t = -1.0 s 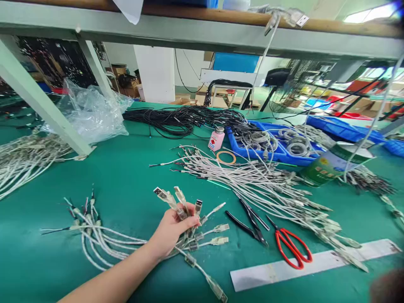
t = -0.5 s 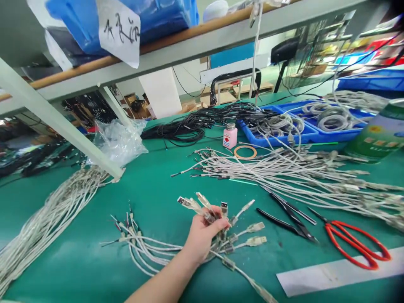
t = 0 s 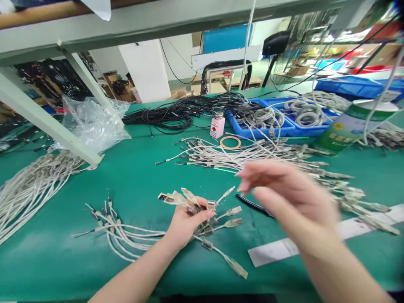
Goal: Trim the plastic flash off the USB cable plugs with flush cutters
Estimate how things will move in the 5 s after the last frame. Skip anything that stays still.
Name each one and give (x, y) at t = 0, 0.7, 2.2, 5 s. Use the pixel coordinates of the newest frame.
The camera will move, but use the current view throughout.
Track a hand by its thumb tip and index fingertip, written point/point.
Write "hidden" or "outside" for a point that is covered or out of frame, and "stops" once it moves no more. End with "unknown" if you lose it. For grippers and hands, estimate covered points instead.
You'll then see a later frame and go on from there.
small bunch of white USB cables: (161, 233) (167, 220) (170, 223) (163, 221)
left hand: (215, 211)/(208, 208) (209, 213)/(211, 211) (215, 217)/(221, 219) (194, 194)/(200, 197)
right hand: (260, 191)/(249, 170) (215, 217)/(208, 209) (214, 216)/(204, 198) unknown

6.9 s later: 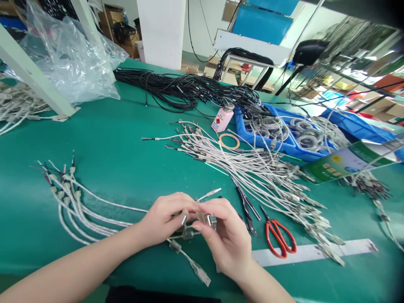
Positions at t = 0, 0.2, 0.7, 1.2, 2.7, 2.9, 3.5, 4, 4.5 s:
left hand: (195, 215)/(202, 216) (195, 216)/(202, 215) (193, 218)/(200, 212) (189, 202)/(199, 201) (193, 217)/(186, 220) (193, 218)/(186, 220) (195, 218)/(196, 208) (196, 208)/(193, 210) (193, 204)/(192, 214)
right hand: (198, 224)/(200, 210) (198, 225)/(202, 214) (203, 226)/(210, 228) (216, 205)/(215, 198) (195, 227)/(196, 218) (196, 227)/(201, 219) (210, 192)/(208, 184) (203, 194)/(195, 198) (208, 190)/(205, 189)

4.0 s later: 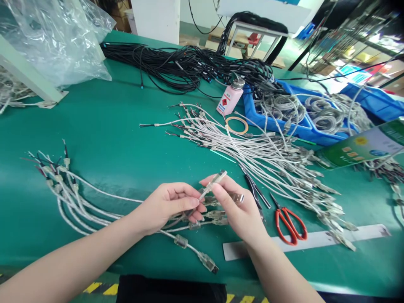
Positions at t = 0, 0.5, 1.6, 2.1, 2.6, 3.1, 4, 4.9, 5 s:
small bunch of white USB cables: (140, 202) (145, 195) (158, 193) (153, 192) (141, 193) (137, 195) (139, 195) (131, 200) (136, 201)
left hand: (204, 202)/(201, 203) (201, 197)/(200, 208) (201, 200)/(201, 212) (202, 200)/(198, 206) (196, 190)/(192, 196) (190, 180)/(197, 186) (193, 188)/(195, 190) (203, 204)/(195, 191) (197, 194)/(192, 190)
right hand: (211, 186)/(203, 190) (218, 181)/(213, 179) (207, 194)/(203, 205) (206, 196)/(201, 199) (208, 184)/(208, 200) (207, 187)/(207, 197) (206, 194)/(217, 203) (209, 194)/(200, 179) (213, 190)/(204, 179)

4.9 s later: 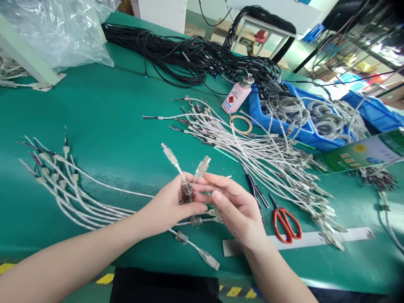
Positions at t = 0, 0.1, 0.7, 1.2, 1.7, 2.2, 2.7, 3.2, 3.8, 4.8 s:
small bunch of white USB cables: (146, 196) (147, 197) (123, 197) (153, 203) stops
larger bunch of white USB cables: (121, 218) (121, 218) (121, 218) (121, 219) (120, 215) (137, 215) (144, 213) (148, 220) (152, 219) (143, 212)
left hand: (209, 202)/(201, 188) (203, 192)/(197, 187) (181, 167)/(170, 148) (202, 218)/(196, 194) (187, 250)/(196, 202) (181, 212)/(194, 196) (196, 195)/(196, 177) (213, 230)/(205, 205) (217, 207)/(209, 192) (196, 175)/(191, 193)
right hand: (217, 192)/(209, 177) (221, 188)/(213, 177) (185, 240)/(186, 193) (204, 226)/(211, 223) (194, 259)/(203, 232) (205, 211)/(205, 214) (227, 220)/(234, 240) (218, 210)/(198, 175) (215, 192)/(209, 185) (218, 187)/(211, 191)

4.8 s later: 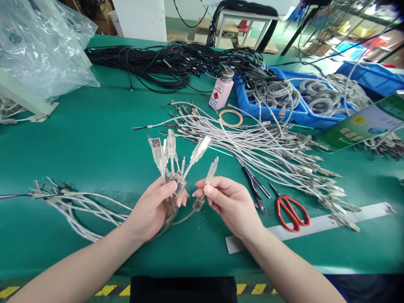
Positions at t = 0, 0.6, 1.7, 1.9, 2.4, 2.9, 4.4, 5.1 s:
left hand: (179, 178)/(178, 196) (184, 187)/(183, 193) (196, 202)/(195, 198) (195, 201)/(195, 197) (195, 203)/(196, 198) (197, 202)/(190, 196) (198, 204)/(192, 203) (199, 205)/(193, 201)
right hand: (204, 186)/(200, 191) (205, 186)/(207, 191) (209, 184)/(204, 186) (209, 186)/(208, 190) (209, 189)/(211, 192) (209, 189)/(212, 193) (207, 189)/(213, 191) (198, 194)/(195, 191)

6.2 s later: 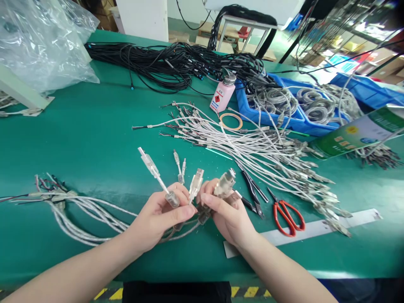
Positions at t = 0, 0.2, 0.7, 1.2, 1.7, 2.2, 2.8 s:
left hand: (196, 208)/(190, 218) (197, 211)/(186, 219) (199, 213)/(185, 219) (200, 212)/(185, 218) (198, 212)/(189, 222) (200, 211)/(199, 223) (183, 183)/(190, 194)
right hand: (203, 195)/(205, 197) (201, 200)/(197, 191) (198, 200)/(194, 195) (198, 200)/(193, 196) (197, 202)/(193, 197) (197, 201)/(203, 209) (204, 199)/(207, 199)

